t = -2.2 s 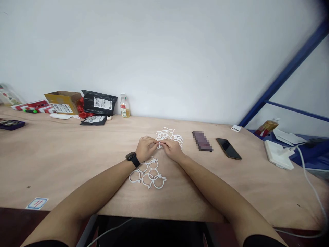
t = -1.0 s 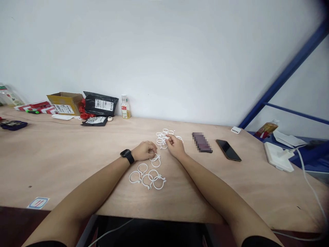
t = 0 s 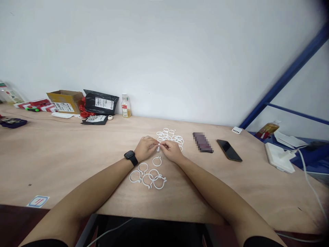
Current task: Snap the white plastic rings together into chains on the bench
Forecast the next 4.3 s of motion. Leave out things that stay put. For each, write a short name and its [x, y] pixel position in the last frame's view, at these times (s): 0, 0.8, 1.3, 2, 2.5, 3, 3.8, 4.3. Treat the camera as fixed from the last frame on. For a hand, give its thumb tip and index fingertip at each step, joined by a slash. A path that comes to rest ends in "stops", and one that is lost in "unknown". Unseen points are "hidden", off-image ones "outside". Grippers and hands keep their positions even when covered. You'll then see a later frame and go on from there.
white plastic ring: [158, 147] [167, 140] hidden hidden hidden hidden hidden hidden
white plastic ring: [157, 161] [158, 161] [158, 149] [158, 149] [160, 144] [170, 139] hidden hidden
white plastic ring: [143, 167] [143, 167] [143, 167] [143, 167] [143, 167] [143, 167] [143, 167] [155, 149]
white plastic ring: [148, 180] [148, 180] [148, 180] [148, 180] [148, 180] [148, 173] [148, 163] hidden
white plastic ring: [154, 175] [154, 175] [154, 175] [154, 175] [154, 175] [156, 170] [159, 163] hidden
left hand: [159, 145]/[160, 146] [161, 160]/[158, 157] [158, 146]/[158, 147] [159, 146]/[160, 147] [158, 144]/[160, 141] [173, 206]/[181, 185] [150, 137]/[149, 141] [153, 141]/[152, 142]
right hand: [161, 145]/[159, 145] [168, 139]/[166, 137] [162, 145]/[158, 143] [160, 145]/[159, 145] [162, 143]/[160, 143] [168, 138]/[167, 136] [150, 170]/[144, 156] [156, 151]/[155, 152]

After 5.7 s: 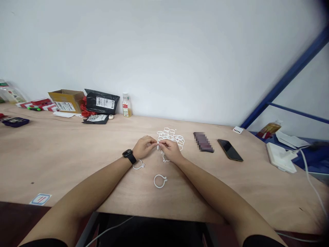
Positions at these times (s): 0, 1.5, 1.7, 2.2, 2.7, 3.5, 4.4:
white plastic ring: [138, 164] [138, 163] [149, 155] [159, 143] [158, 145] [168, 139] hidden
white plastic ring: hidden [165, 150] hidden hidden hidden [162, 145] [160, 145]
left hand: [158, 144]/[157, 144] [147, 143]/[151, 142] [148, 140]/[151, 140] [156, 143]/[157, 142] [157, 143]/[157, 144] [161, 153]/[161, 152] [159, 144]/[159, 143]
right hand: [159, 144]/[158, 144] [145, 164]/[141, 163] [151, 159]/[150, 159] [159, 142]/[156, 145] [159, 142]/[158, 143] [170, 138]/[167, 137] [161, 144]/[158, 142]

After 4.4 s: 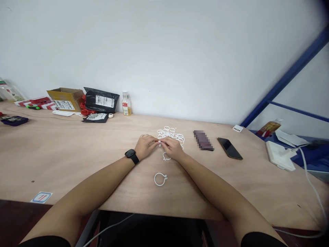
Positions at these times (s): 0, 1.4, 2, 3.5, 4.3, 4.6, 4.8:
white plastic ring: [167, 156] [164, 153] [160, 143] hidden hidden hidden hidden
white plastic ring: [160, 143] [170, 136] hidden hidden hidden hidden hidden
white plastic ring: [160, 179] [160, 179] [160, 179] [156, 161] [158, 145] [160, 143] [161, 143]
left hand: [160, 143]/[159, 142] [165, 158]/[166, 156] [160, 142]/[160, 143] [155, 139]/[156, 140] [156, 139]/[159, 140] [158, 141]/[162, 139] [159, 143]/[161, 140]
right hand: [162, 143]/[158, 141] [170, 135]/[167, 132] [162, 142]/[159, 141] [154, 155]/[156, 155] [159, 142]/[160, 146] [161, 140]/[162, 144] [162, 141]/[163, 144]

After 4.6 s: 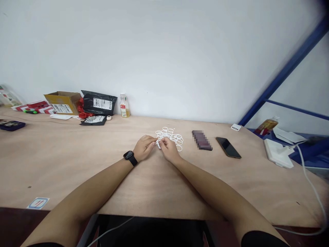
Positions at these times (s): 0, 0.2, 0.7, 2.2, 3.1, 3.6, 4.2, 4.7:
white plastic ring: [158, 144] [159, 145] [159, 148] [157, 146] [167, 139] hidden hidden hidden
left hand: [155, 143]/[160, 140] [157, 144]/[159, 141] [159, 147]/[159, 147] [157, 145]/[156, 147] [156, 148]/[155, 144] [156, 148]/[155, 139] [155, 147]/[153, 136] [158, 145]/[158, 140]
right hand: [159, 141]/[161, 145] [160, 142]/[161, 146] [158, 147]/[158, 149] [158, 145]/[157, 146] [167, 139]/[166, 136] [162, 144]/[159, 141] [166, 140]/[162, 134] [164, 139]/[159, 136]

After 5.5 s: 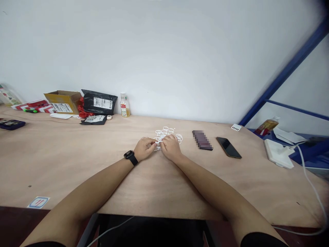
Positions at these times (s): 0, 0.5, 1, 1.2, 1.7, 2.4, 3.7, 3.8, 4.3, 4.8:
white plastic ring: [158, 144] [154, 145] [140, 141] [138, 142] [134, 143] stops
left hand: [156, 143]/[158, 143] [152, 143]/[155, 145] [141, 138]/[143, 140] [140, 139]/[145, 137] [154, 142]/[157, 140] [148, 142]/[152, 145] [157, 146]/[158, 143] [158, 146]/[157, 144] [155, 143]/[157, 140] [153, 145]/[156, 144]
right hand: [160, 141]/[160, 145] [154, 149]/[154, 147] [155, 150]/[154, 151] [157, 146]/[156, 147] [160, 142]/[156, 141] [157, 146]/[152, 143] [161, 144]/[158, 145] [160, 144]/[158, 145] [159, 143]/[157, 143] [157, 146]/[153, 146]

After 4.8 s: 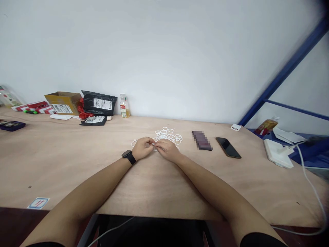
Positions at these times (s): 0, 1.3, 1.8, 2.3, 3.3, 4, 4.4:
white plastic ring: hidden hidden [156, 140] [155, 141] [157, 146] stops
left hand: [152, 145]/[155, 144] [153, 146]/[157, 146] [148, 141]/[151, 144] [143, 141]/[145, 142] [156, 144]/[157, 145] [158, 146]/[157, 147] [158, 147]/[159, 146]

